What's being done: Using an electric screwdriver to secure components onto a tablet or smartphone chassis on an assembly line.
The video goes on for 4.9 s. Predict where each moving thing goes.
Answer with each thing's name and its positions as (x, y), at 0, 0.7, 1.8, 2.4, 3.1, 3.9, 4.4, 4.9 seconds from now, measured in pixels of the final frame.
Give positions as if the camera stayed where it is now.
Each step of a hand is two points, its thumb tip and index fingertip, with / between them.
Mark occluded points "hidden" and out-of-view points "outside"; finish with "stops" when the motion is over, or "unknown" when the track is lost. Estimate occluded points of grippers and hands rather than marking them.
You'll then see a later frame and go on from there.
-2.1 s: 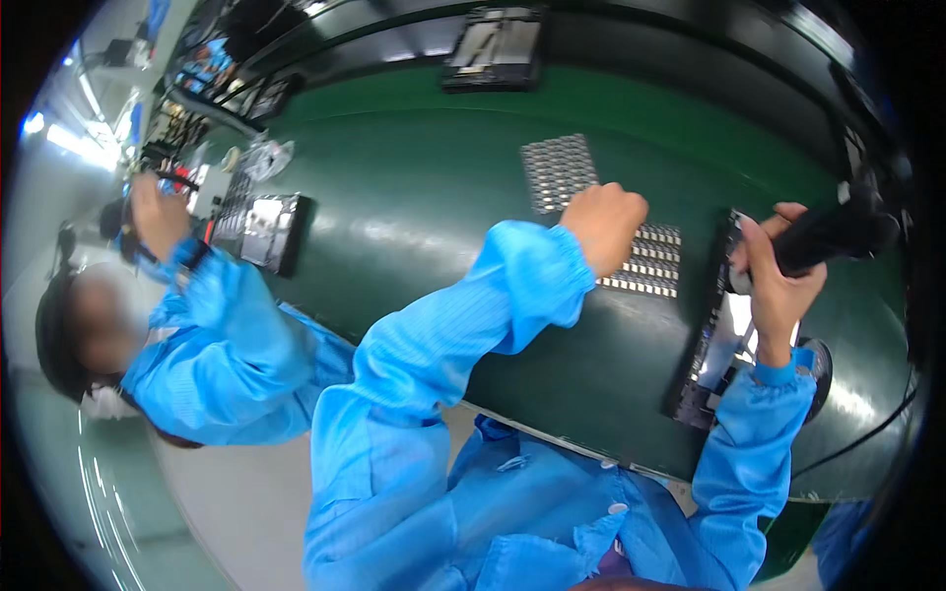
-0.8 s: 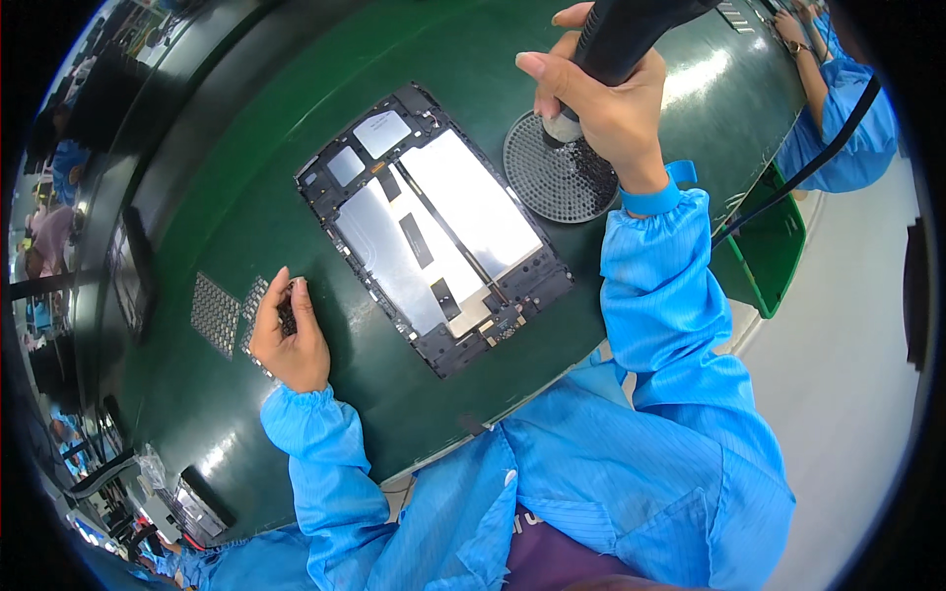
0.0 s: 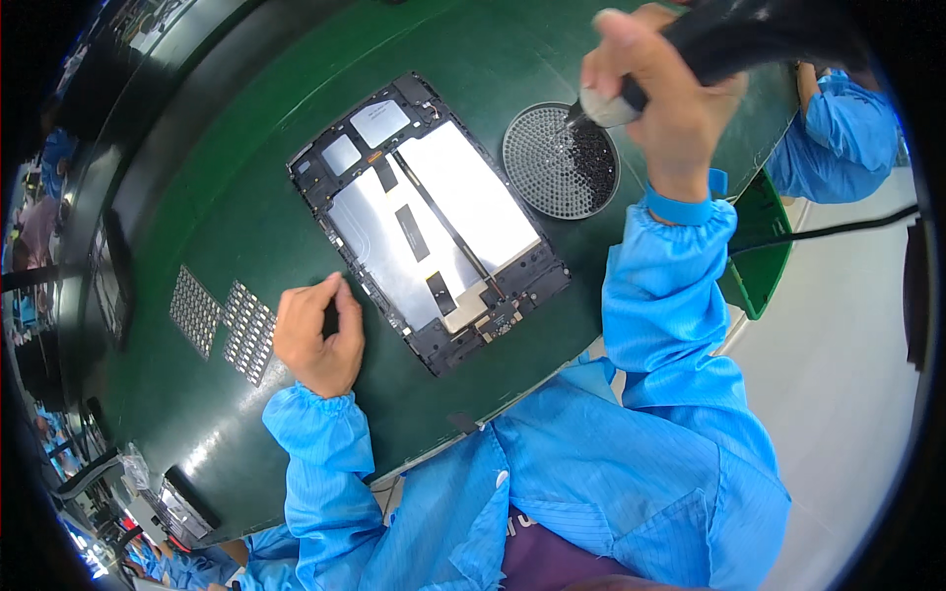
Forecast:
black electric screwdriver: (695, 52) (264, 103) (262, 106) (614, 42) (491, 96) (703, 36) (675, 39) (661, 41)
open tablet chassis: (429, 225) (429, 225) (429, 225) (415, 211) (186, 120) stops
open tablet chassis: hidden hidden hidden hidden outside (407, 160) (441, 213) (450, 216)
left hand: (338, 287)/(333, 273) (324, 266)/(325, 255) (331, 271)/(333, 251) (490, 320)/(485, 282) (311, 83)/(320, 49) (424, 281)/(427, 218) (355, 196)/(304, 139) (324, 169)/(314, 148)
right hand: (611, 21)/outside (213, 183)/(226, 118) (232, 164)/(234, 73) (510, 40)/outside (434, 190)/(428, 146) (612, 23)/(633, 7) (601, 34)/(627, 18) (591, 40)/(612, 29)

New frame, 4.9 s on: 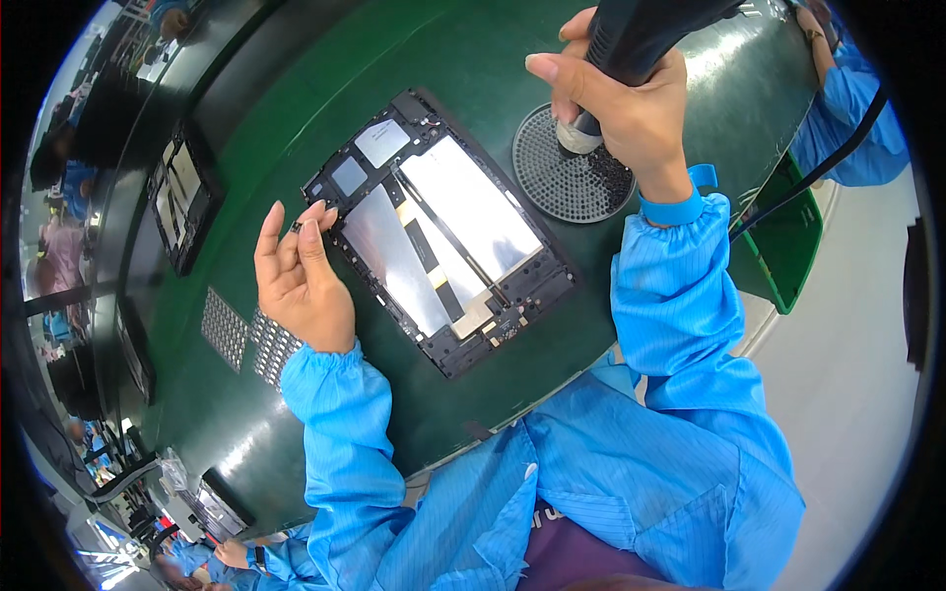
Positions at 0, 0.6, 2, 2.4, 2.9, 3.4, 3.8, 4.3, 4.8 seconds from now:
black electric screwdriver: (628, 44) (635, 73) (243, 201) (227, 225) (211, 258) (225, 242) (238, 207) (273, 190) (330, 162)
left hand: (307, 226)/(297, 204) (344, 281)/(341, 273) (345, 256)/(343, 259) (347, 257)/(341, 256) (345, 258)/(341, 262) (345, 262)/(342, 265) (316, 249)/(325, 252) (345, 249)/(342, 238) (351, 240)/(350, 226)
right hand: (543, 60)/(570, 39) (547, 87)/(561, 26) (223, 267)/(215, 171) (213, 285)/(200, 220) (219, 306)/(206, 270) (221, 292)/(217, 253) (237, 278)/(219, 240) (247, 225)/(231, 175) (293, 158)/(273, 156)

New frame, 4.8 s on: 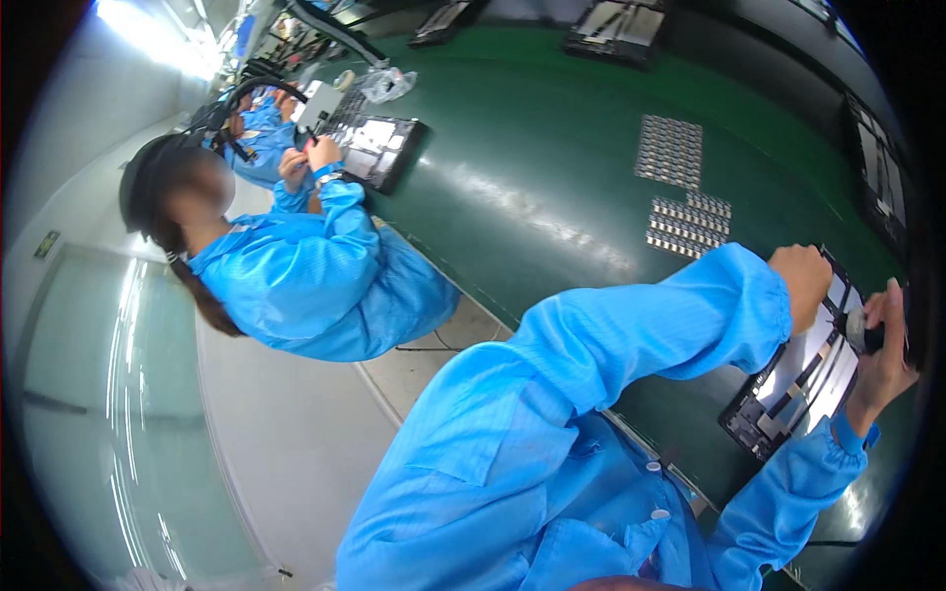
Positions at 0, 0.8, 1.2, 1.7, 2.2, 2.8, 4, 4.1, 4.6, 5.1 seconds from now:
black electric screwdriver: (884, 328) hidden (870, 453) hidden hidden hidden (906, 309) (898, 292) (887, 265) (885, 274)
left hand: (795, 296)/(799, 290) (758, 272)/(745, 274) (784, 156)/(783, 159) unknown
right hand: (885, 294)/(883, 272) (891, 359)/(900, 346) unknown

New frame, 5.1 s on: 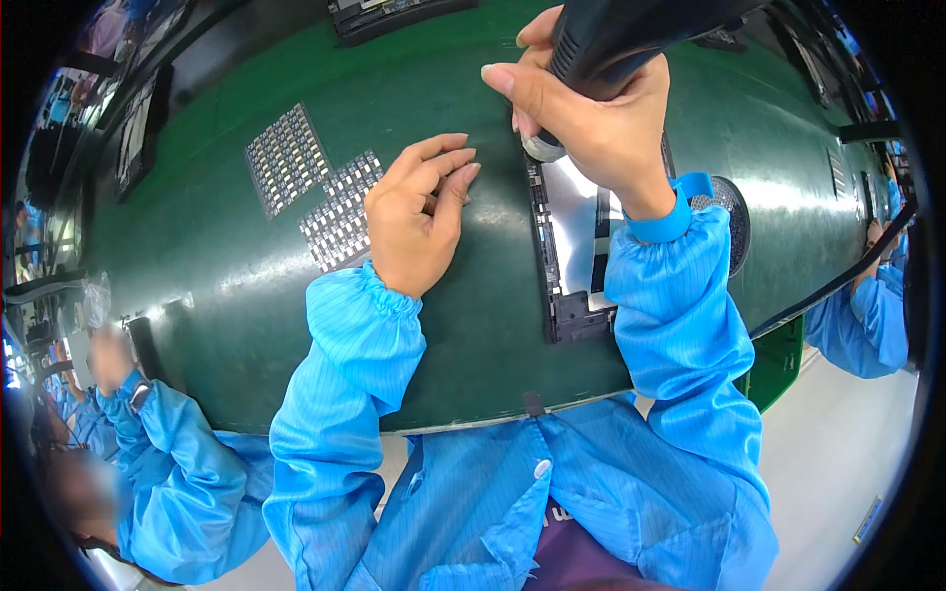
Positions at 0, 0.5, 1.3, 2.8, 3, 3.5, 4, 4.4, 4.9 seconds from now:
black electric screwdriver: (603, 52) (588, 68) (712, 98) (758, 147) (745, 134) (677, 44) (729, 115) (748, 128) (748, 128)
open tablet chassis: (594, 222) (594, 222) (594, 222) outside outside stops
open tablet chassis: (399, 13) (399, 13) (399, 13) (399, 13) (399, 13) (399, 13) (399, 13) (256, 21) (209, 29)
left hand: (468, 167)/(471, 153) (437, 158)/(461, 158) (568, 272)/(574, 269) (479, 26)/(474, 16) (525, 17)/(549, 29) (752, 409)/(771, 400) (594, 319)/(622, 294) (242, 104)/(250, 62) (135, 98)/(129, 63)
right hand: (511, 108)/(543, 62) (496, 78)/(520, 54) outside (661, 150)/(681, 122) (662, 143)/(677, 117) (650, 103)/(665, 91) (663, 131)/(671, 105) (676, 131)/(701, 76) (673, 138)/(701, 113)

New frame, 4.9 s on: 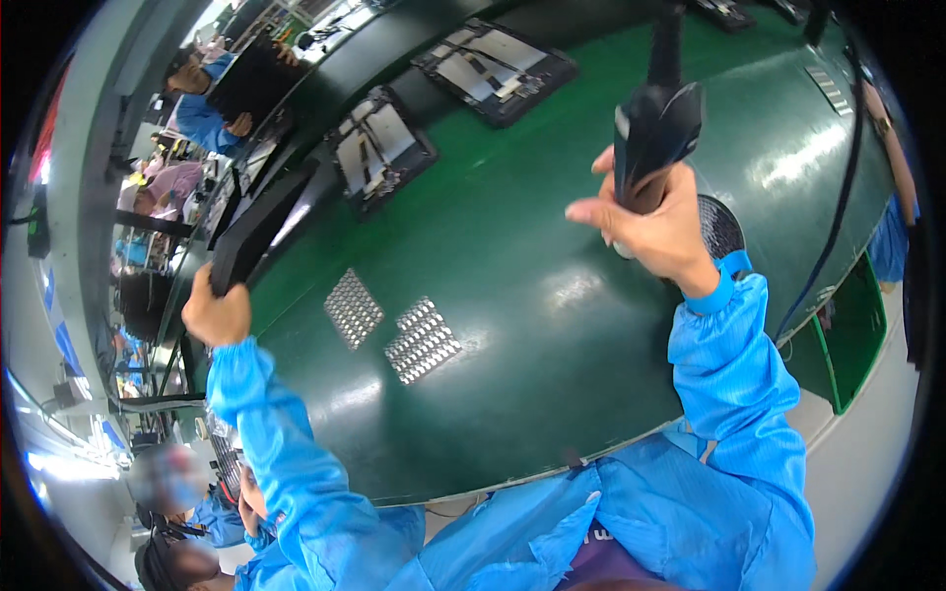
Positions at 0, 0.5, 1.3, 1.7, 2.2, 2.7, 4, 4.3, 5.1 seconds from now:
black electric screwdriver: (650, 148) (760, 148) (764, 138) (765, 135) (778, 163) (777, 148) (502, 177) (509, 175) (526, 169)
open tablet chassis: (263, 225) (574, 294) (600, 267) (605, 263) (565, 302) stops
sheet of small metal brackets: (423, 340) (423, 340) (423, 340) (423, 340) (437, 325) (442, 331) (419, 330) stops
left hand: (228, 277)/(214, 254) (542, 409)/(543, 363) (605, 396)/(604, 350) (610, 395)/(609, 347) (440, 325)/(427, 311) (432, 309)/(421, 305) (517, 265)/(503, 259) unknown
right hand: (580, 208)/(605, 163) (703, 137)/(725, 122) (714, 131)/(730, 117) (711, 130)/(727, 119) (749, 142)/(752, 116) (721, 143)/(731, 109) (447, 237)/(446, 192) unknown

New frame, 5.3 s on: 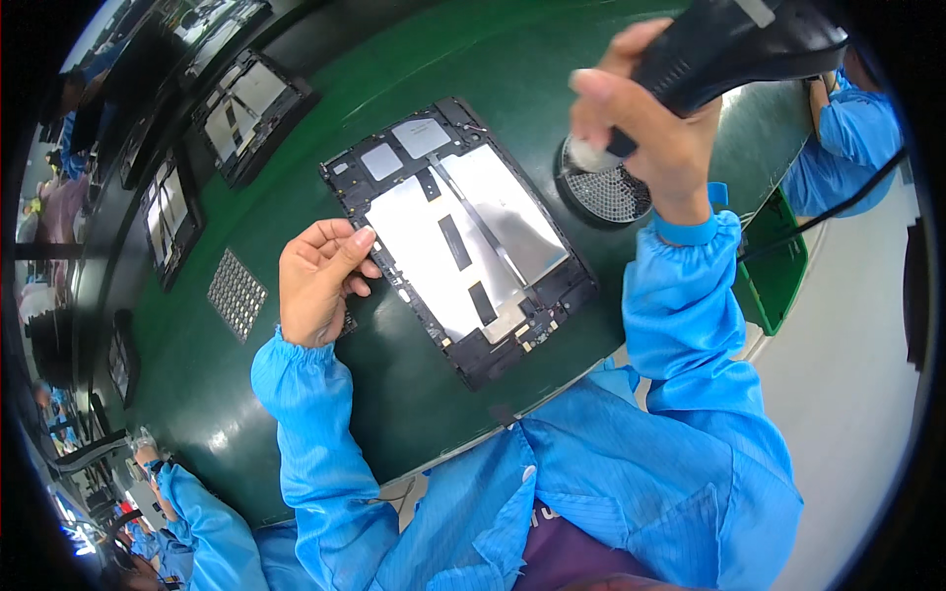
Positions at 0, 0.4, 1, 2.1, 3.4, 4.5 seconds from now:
black electric screwdriver: (692, 66) (665, 85) (676, 79) (376, 116) (567, 116) (640, 60)
open tablet chassis: (251, 115) (251, 115) (251, 115) (251, 115) (183, 188) (422, 240)
left hand: (365, 231)/(360, 231) (381, 235)/(375, 251) (425, 276)/(416, 288) (453, 277)/(438, 285) (245, 213)/(227, 178) (431, 342)/(419, 305)
right hand: (570, 91)/(596, 46) (584, 101)/(605, 75) (596, 91)/(608, 55) (327, 196)/(321, 148) (485, 183)/(494, 127) (559, 90)/(575, 33)

